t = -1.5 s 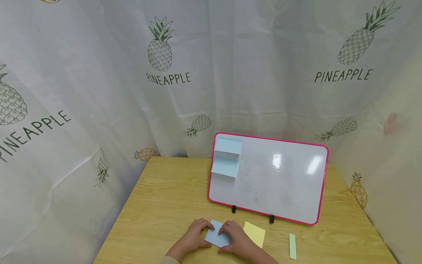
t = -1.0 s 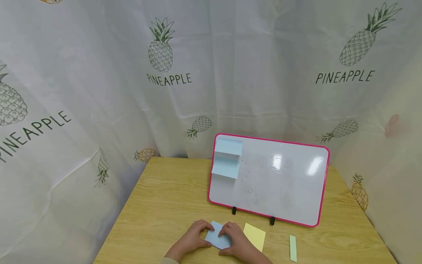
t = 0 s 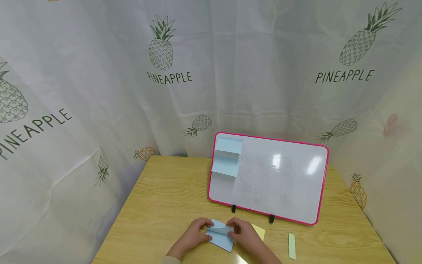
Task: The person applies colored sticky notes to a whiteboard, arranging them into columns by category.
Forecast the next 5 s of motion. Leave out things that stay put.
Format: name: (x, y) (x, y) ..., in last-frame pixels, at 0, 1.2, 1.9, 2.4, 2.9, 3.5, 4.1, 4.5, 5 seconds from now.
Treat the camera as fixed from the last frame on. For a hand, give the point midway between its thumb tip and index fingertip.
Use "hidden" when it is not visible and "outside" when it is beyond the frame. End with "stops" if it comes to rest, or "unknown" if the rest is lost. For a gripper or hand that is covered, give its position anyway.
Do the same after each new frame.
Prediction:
light blue sticky note: (221, 229) (222, 217) (222, 214) (222, 211) (222, 210) (227, 198) (227, 194) (226, 195) (224, 190)
left hand: (214, 236) (214, 238) (215, 238) (215, 237) (215, 238) (214, 236) (215, 205) (217, 191) (216, 190)
right hand: (228, 234) (231, 219) (231, 214) (231, 211) (231, 208) (239, 198) (241, 195) (238, 196) (235, 196)

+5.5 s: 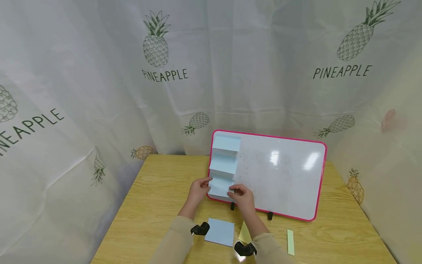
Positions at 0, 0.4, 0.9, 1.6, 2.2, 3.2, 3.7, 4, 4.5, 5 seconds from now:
left hand: (212, 185) (212, 184) (212, 184) (212, 185) (212, 185) (206, 188) (200, 192) (199, 194) (207, 200) (222, 210)
right hand: (230, 193) (229, 193) (229, 192) (231, 191) (227, 189) (217, 188) (213, 188) (211, 188) (223, 196) (237, 205)

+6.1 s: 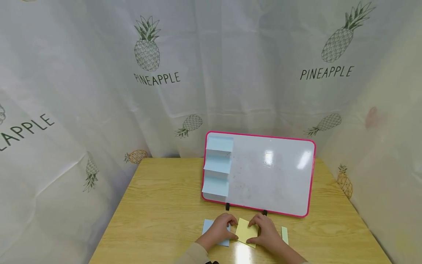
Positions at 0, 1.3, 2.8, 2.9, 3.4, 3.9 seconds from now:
yellow sticky note: (247, 232) (247, 232) (247, 230) (247, 229) (248, 228) (250, 222)
right hand: (249, 239) (250, 240) (252, 231) (252, 231) (254, 233) (258, 228)

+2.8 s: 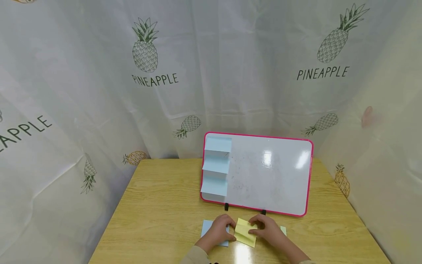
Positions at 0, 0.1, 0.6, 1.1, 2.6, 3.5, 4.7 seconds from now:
yellow sticky note: (246, 230) (246, 229) (246, 227) (249, 222) (248, 217) (248, 213) (249, 211)
right hand: (251, 231) (251, 231) (253, 233) (256, 227) (253, 219) (254, 215) (256, 212)

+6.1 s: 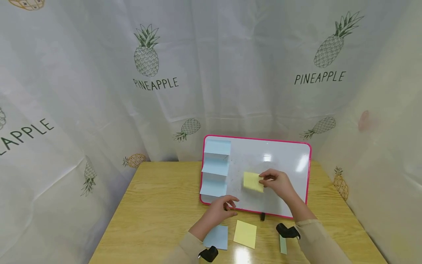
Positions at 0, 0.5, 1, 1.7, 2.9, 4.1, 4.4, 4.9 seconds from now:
yellow sticky note: (253, 182) (250, 163) (248, 156) (246, 153) stops
left hand: (240, 210) (236, 175) (234, 150) (238, 153) (239, 156) (235, 165) (234, 168) (234, 173)
right hand: (262, 181) (263, 165) (259, 157) (255, 153) (255, 157) (244, 152) (241, 150) (239, 152)

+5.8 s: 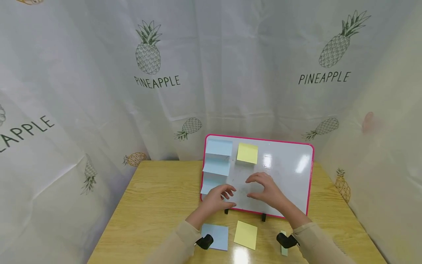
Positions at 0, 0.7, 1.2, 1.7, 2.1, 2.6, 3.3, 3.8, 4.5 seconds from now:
left hand: (238, 201) (237, 226) (239, 238) (240, 242) stops
right hand: (249, 192) (248, 224) (245, 244) (245, 249) (245, 247) (248, 243) (253, 233) (254, 232) (252, 236)

